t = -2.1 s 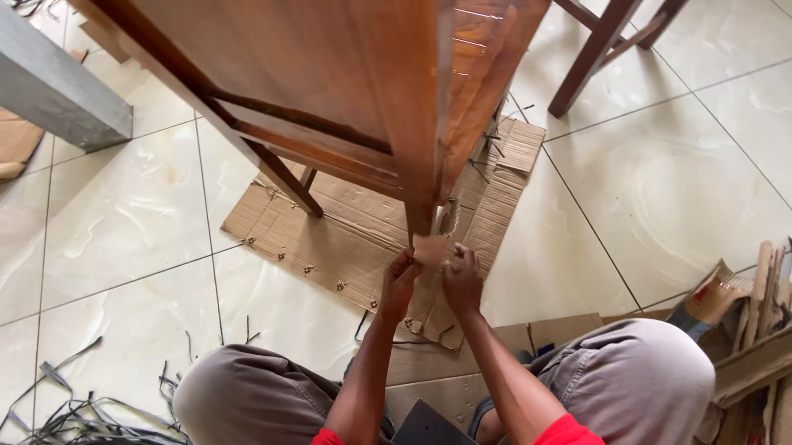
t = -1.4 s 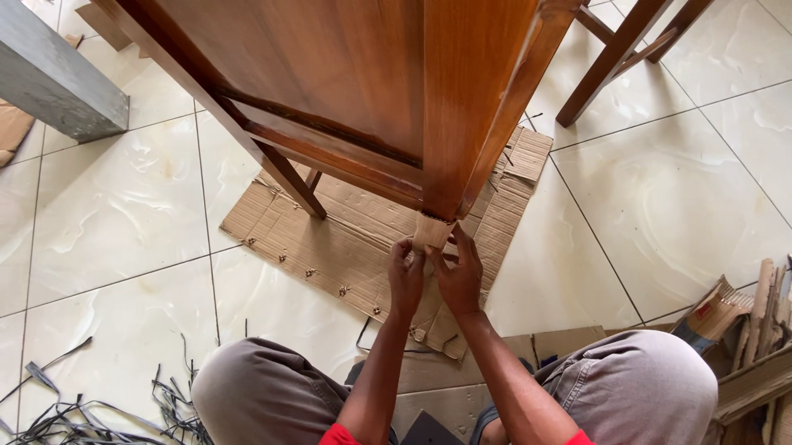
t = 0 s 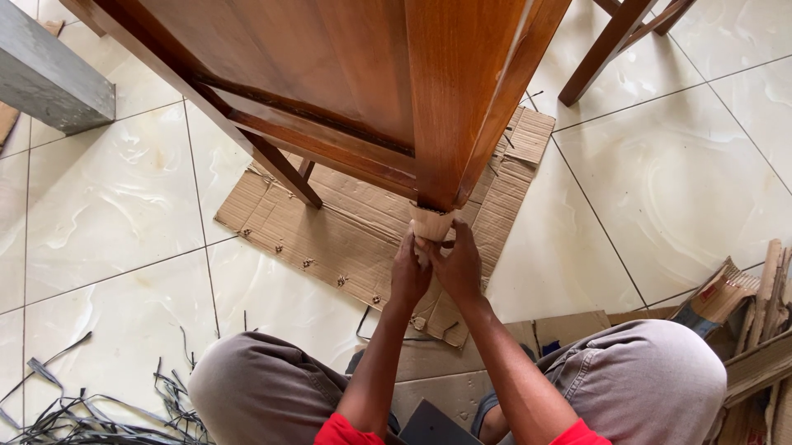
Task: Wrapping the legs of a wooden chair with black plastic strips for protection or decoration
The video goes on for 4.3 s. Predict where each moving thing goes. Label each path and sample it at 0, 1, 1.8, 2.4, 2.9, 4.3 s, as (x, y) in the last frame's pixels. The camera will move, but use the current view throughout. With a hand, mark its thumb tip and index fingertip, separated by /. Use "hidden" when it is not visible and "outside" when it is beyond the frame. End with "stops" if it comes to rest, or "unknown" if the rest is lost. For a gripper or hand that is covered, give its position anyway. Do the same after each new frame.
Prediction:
black plastic strip: hidden hidden hidden hidden (342, 327) (347, 303)
left hand: (426, 258)/(414, 222) (418, 272)/(397, 238) (321, 345)/(303, 343) (303, 367)/(295, 359) (343, 329)/(340, 322) (326, 291)/(320, 287)
right hand: (415, 240)/(450, 220) (415, 265)/(453, 238) (359, 337)/(367, 332) (358, 343)/(367, 338) (353, 314)/(355, 323) (352, 294)/(344, 303)

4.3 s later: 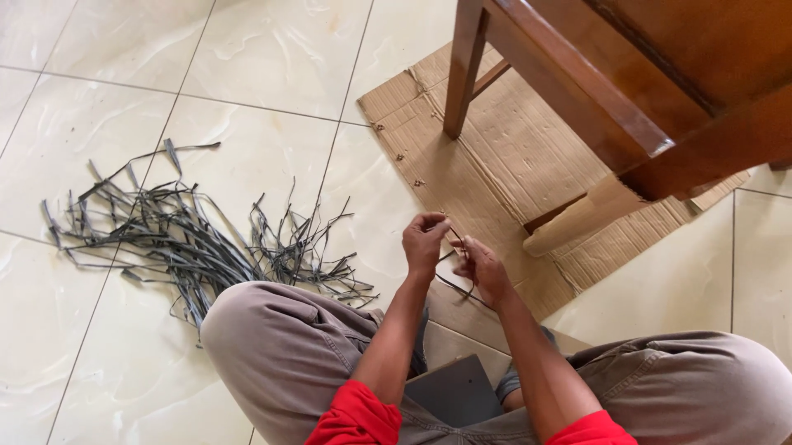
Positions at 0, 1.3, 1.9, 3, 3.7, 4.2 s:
curled brown cardboard sleeve: (584, 216) (586, 192) (596, 198) (603, 199) (606, 192) (612, 193)
black plastic strip: (459, 245) (636, 191) (585, 182) (564, 169) (591, 197) (604, 205)
left hand: (448, 224)/(443, 217) (609, 217)/(602, 170) (580, 199)/(591, 169) (592, 175)/(580, 182) (592, 195)/(581, 197) (594, 202)/(583, 203)
right hand: (468, 239)/(453, 242) (637, 193)/(631, 189) (602, 193)/(614, 178) (602, 188)/(631, 170) (603, 197)/(613, 212) (621, 221)/(620, 206)

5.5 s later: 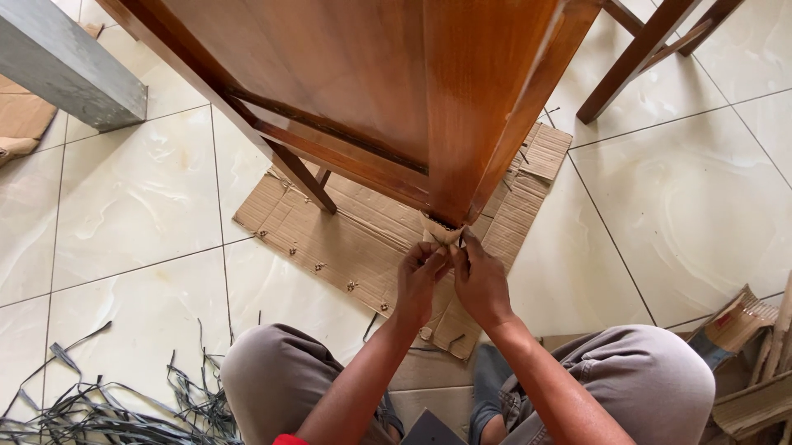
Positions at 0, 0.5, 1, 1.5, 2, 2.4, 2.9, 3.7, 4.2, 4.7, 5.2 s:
left hand: (445, 249)/(441, 251) (446, 251)/(442, 254) (446, 256)/(442, 258) (445, 258)/(445, 265) (443, 274)/(446, 266) (434, 258)/(436, 250) (453, 268)/(458, 258) (435, 257)/(438, 251) (435, 246)/(439, 251) (434, 247)/(433, 249) (434, 264)/(438, 252)
right hand: (456, 250)/(463, 233) (447, 275)/(441, 268) (446, 282)/(444, 281) (441, 257)/(438, 247) (445, 255)/(445, 252) (453, 262)/(450, 259) (455, 264)/(442, 252) (448, 262)/(443, 261) (450, 255)/(445, 258) (448, 259)/(446, 253) (448, 259)/(439, 255)

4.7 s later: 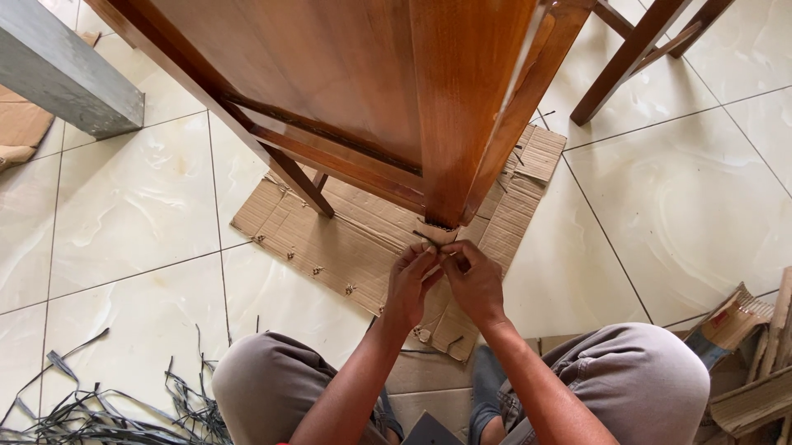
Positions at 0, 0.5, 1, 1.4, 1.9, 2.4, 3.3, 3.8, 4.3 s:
left hand: (431, 248)/(431, 250) (432, 264)/(436, 252) (422, 249)/(425, 252) (416, 245)/(422, 248) (433, 263)/(446, 267) (424, 249)/(431, 249) (434, 261)/(439, 262) (423, 256)/(442, 247) (433, 248)/(441, 246)
right hand: (445, 259)/(443, 253) (445, 259)/(437, 255) (462, 254)/(455, 249) (466, 243)/(464, 241) (465, 252)/(459, 248) (465, 248)/(454, 242) (455, 256)/(439, 247) (449, 254)/(440, 251) (453, 256)/(447, 255)

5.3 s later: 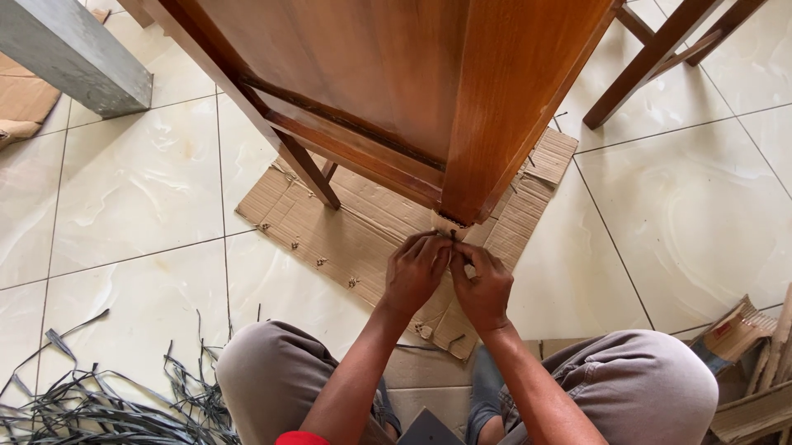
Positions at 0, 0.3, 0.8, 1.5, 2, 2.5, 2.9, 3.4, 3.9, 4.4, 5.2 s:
left hand: (444, 244)/(449, 244) (439, 244)/(444, 242) (443, 247)/(448, 243) (438, 244)/(443, 239) (443, 240)/(443, 236) (443, 237)/(441, 236) (450, 237)/(441, 236) (454, 245)/(439, 247) (442, 252)/(431, 252) (406, 284)/(402, 283) (398, 298)/(397, 299)
right hand: (458, 253)/(454, 248) (455, 255)/(452, 250) (456, 255)/(451, 248) (469, 253)/(466, 251) (467, 259)/(468, 258) (456, 264)/(459, 270) (453, 272)/(455, 275) (446, 276)/(449, 277) (452, 290)/(456, 295) (448, 330)/(443, 327) (427, 346)/(423, 348)

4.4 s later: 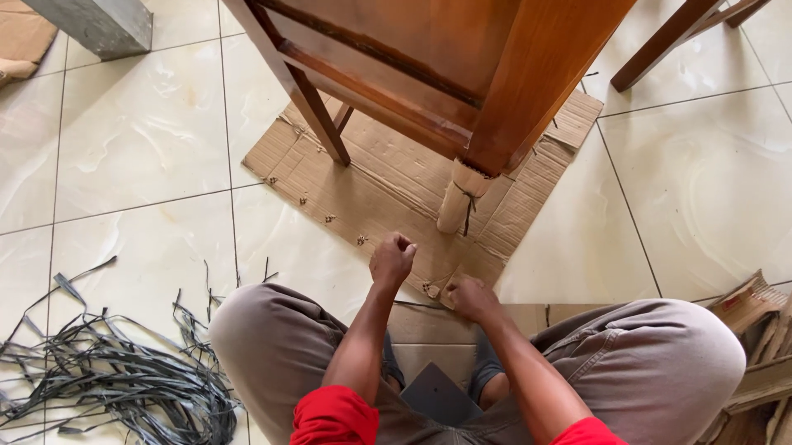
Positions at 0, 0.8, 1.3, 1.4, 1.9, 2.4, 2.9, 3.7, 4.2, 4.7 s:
black plastic strip: (415, 304) (414, 298) (426, 253) (414, 235) (426, 238) (426, 229) (423, 237) (439, 245) (440, 248) (433, 240)
left hand: (414, 248)/(409, 247) (405, 262)/(404, 263) (423, 255)/(420, 270) (428, 250)/(430, 262) (434, 249)/(431, 243) (438, 248)/(433, 242) (427, 236)/(424, 235) (442, 247)/(441, 244) (443, 254)/(441, 252) (439, 247)/(439, 243)
right hand: (453, 294)/(449, 292) (432, 309)/(428, 312) (441, 259)/(447, 250) (438, 255)/(445, 247) (436, 260)/(439, 258) (437, 258)/(437, 263) (436, 265)/(437, 270) (437, 260)/(439, 260) (437, 262)/(442, 263) (432, 263)/(439, 257)

